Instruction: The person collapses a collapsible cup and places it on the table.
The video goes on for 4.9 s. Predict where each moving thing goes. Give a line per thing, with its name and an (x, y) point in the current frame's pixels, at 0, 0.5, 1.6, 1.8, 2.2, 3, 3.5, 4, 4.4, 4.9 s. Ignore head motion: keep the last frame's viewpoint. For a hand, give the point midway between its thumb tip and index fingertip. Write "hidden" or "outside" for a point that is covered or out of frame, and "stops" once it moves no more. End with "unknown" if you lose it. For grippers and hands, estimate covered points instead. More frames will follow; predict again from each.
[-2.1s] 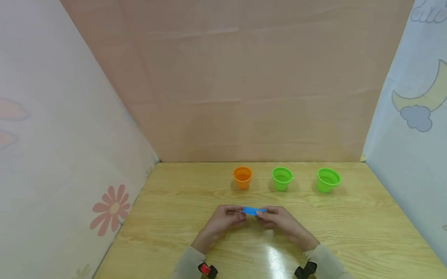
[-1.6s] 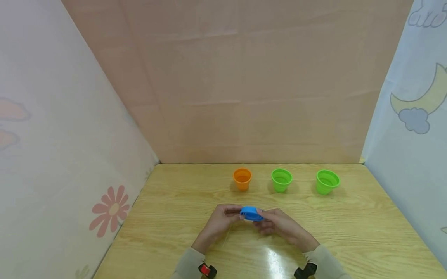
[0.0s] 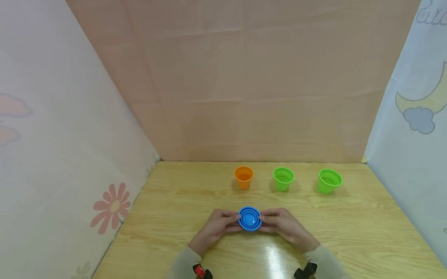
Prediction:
blue collapsible cup: (249, 219) (234, 210) (206, 190) (205, 187) stops
left hand: (245, 219) (231, 210) (202, 190) (200, 188) (199, 185) (198, 182) (198, 182) (201, 177) (216, 176) (234, 178)
right hand: (262, 220) (246, 212) (217, 190) (215, 188) (213, 184) (213, 184) (214, 185) (216, 183) (231, 176) (251, 177)

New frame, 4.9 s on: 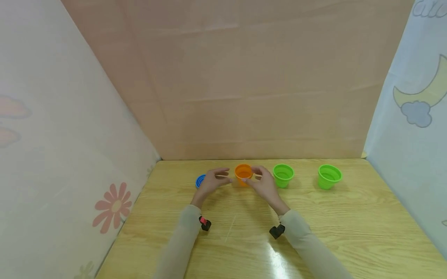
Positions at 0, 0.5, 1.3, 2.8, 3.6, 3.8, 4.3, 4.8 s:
orange collapsible cup: (243, 174) (244, 174) (243, 174) (248, 203) (247, 204) (247, 205) (247, 204) (246, 209)
left hand: (234, 176) (245, 177) (243, 176) (247, 207) stops
right hand: (251, 175) (254, 177) (251, 176) (256, 207) (254, 207) (254, 209) (255, 208) (257, 206)

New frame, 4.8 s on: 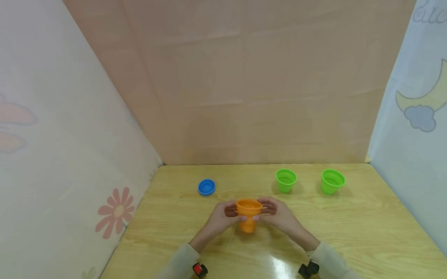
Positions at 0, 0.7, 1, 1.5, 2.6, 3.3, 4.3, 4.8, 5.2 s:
right hand: (259, 211) (262, 213) (263, 214) (263, 216) (263, 211) (264, 213) stops

